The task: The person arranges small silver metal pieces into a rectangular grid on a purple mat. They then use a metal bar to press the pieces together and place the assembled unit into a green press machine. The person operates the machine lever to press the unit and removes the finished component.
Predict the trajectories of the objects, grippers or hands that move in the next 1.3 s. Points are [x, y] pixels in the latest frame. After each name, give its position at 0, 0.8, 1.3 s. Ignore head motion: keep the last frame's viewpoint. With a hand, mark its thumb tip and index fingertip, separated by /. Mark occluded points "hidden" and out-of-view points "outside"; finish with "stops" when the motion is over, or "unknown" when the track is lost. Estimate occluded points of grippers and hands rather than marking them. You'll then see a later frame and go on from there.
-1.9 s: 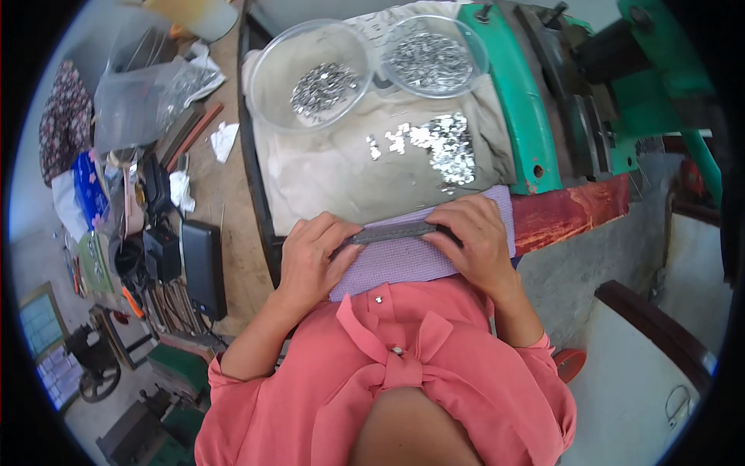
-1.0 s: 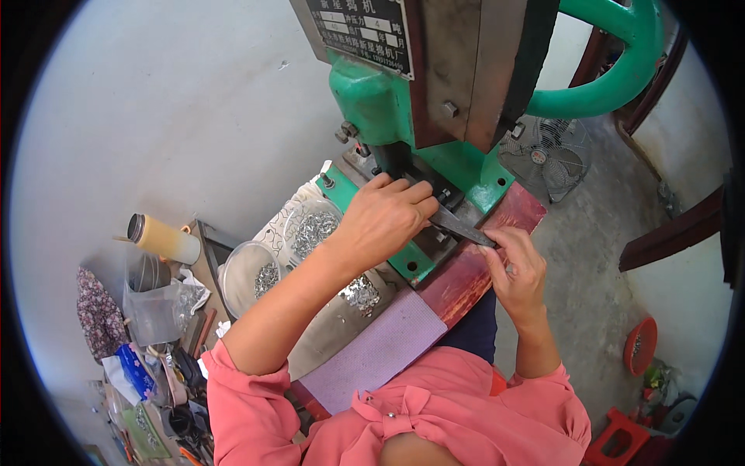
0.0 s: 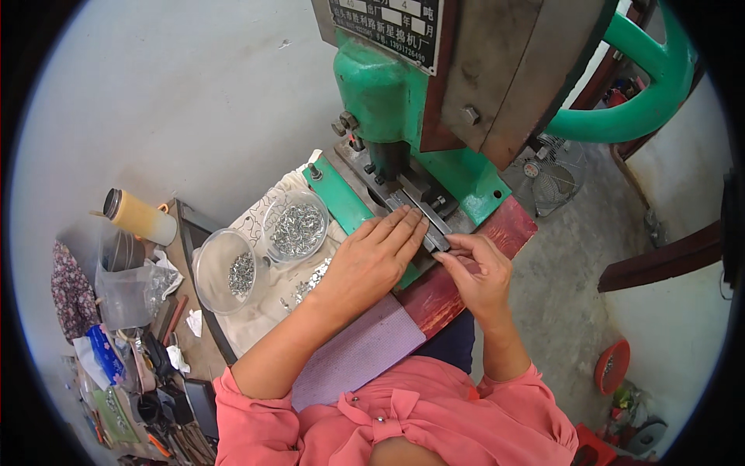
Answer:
left hand: [399, 255]/[422, 219] [401, 255]/[422, 221] [414, 268]/[384, 207]
right hand: [439, 256]/[446, 237] [437, 200]/[435, 197] [574, 171]/[595, 150]

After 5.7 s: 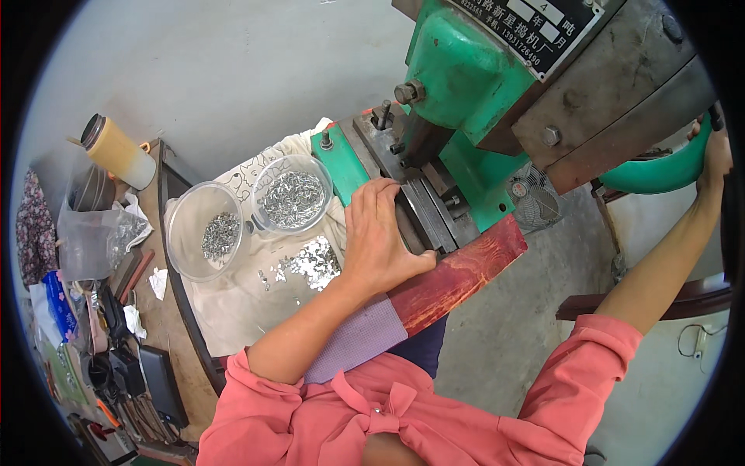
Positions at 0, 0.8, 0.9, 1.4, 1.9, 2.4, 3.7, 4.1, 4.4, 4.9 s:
grooved dark metal bar: [426, 216] [426, 216] [426, 216] [426, 216] [435, 224] [463, 299] [196, 244] [289, 363] [279, 363] [277, 359]
smooth flat metal bar: hidden hidden hidden hidden hidden hidden [339, 296] [381, 309] [364, 313] [364, 313]
green press handwheel: [663, 165] [652, 182] [649, 185] [643, 171] stops
left hand: [423, 249]/[399, 184] [443, 252]/[437, 194] [442, 245]/[439, 194] [433, 230]/[437, 199] [432, 232]/[435, 204] [475, 289]/[471, 255] [212, 265]/[213, 245] [287, 368]/[297, 370] [279, 369]/[279, 360] [279, 374]/[270, 358]

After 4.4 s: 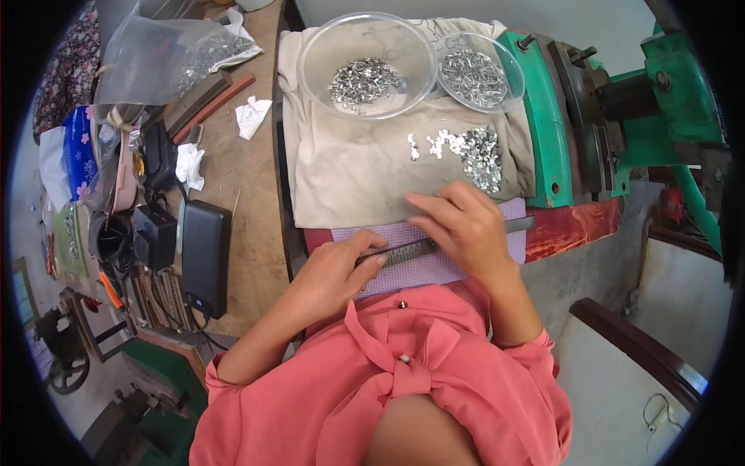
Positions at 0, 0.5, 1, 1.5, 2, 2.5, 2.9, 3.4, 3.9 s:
grooved dark metal bar: [398, 254] [395, 248] [396, 248] [395, 249] [422, 241] [432, 241] stops
left hand: [381, 261]/[378, 250] [375, 267]/[370, 244] [370, 265]/[367, 244] [369, 266]/[367, 243] [391, 257]/[392, 235] [399, 205]/[403, 180] [402, 165]/[403, 150] [388, 194]/[388, 187] [382, 199]/[382, 192]
right hand: [419, 219]/[419, 202] [417, 212]/[425, 207] [457, 224]/[465, 219] [472, 206]/[477, 200] [485, 134]/[490, 124] [446, 191]/[448, 181] [440, 190]/[448, 185] [443, 191]/[450, 191] [482, 81]/[486, 74]

